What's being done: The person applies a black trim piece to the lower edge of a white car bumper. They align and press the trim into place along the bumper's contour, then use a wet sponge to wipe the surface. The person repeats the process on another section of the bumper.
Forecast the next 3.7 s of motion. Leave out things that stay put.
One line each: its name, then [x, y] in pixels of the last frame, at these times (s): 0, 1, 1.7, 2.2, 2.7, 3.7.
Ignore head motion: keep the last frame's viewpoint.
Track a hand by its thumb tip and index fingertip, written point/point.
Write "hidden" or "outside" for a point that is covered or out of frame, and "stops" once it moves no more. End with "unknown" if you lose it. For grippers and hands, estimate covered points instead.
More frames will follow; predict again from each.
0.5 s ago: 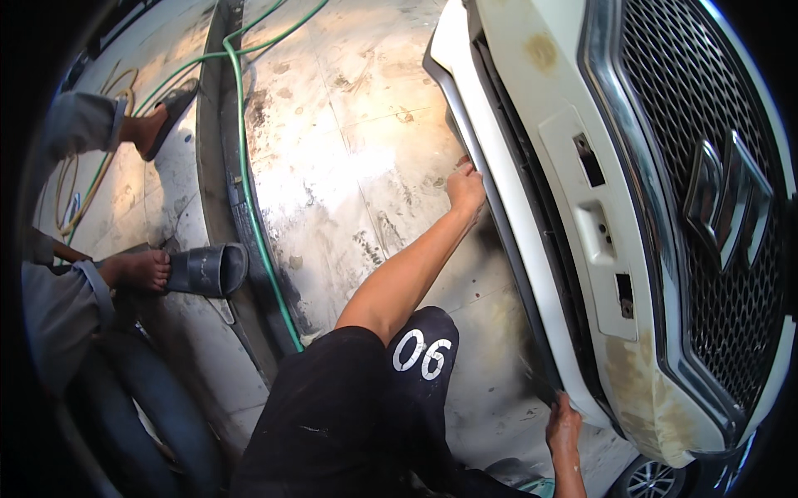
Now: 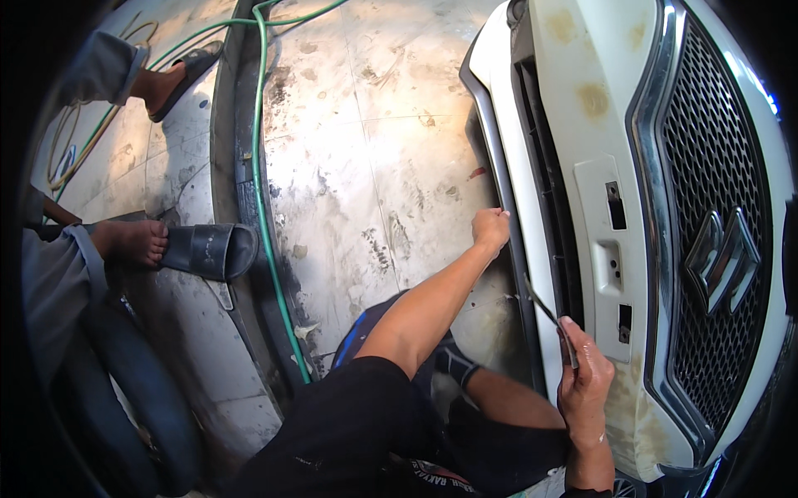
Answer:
dark sandpaper sheet: [552, 319] [539, 240] [539, 252] [543, 245] [450, 152] [500, 179]
left hand: [506, 213]/[501, 214] [499, 164]/[489, 153] [498, 173]/[493, 161] [511, 267]/[565, 227] [446, 165]/[443, 146] [506, 179]/[499, 162]
right hand: [572, 357]/[563, 320] [568, 256]/[560, 231] [567, 264]/[560, 241] [571, 254]/[570, 238] [546, 255]/[557, 222] [539, 284]/[564, 242]

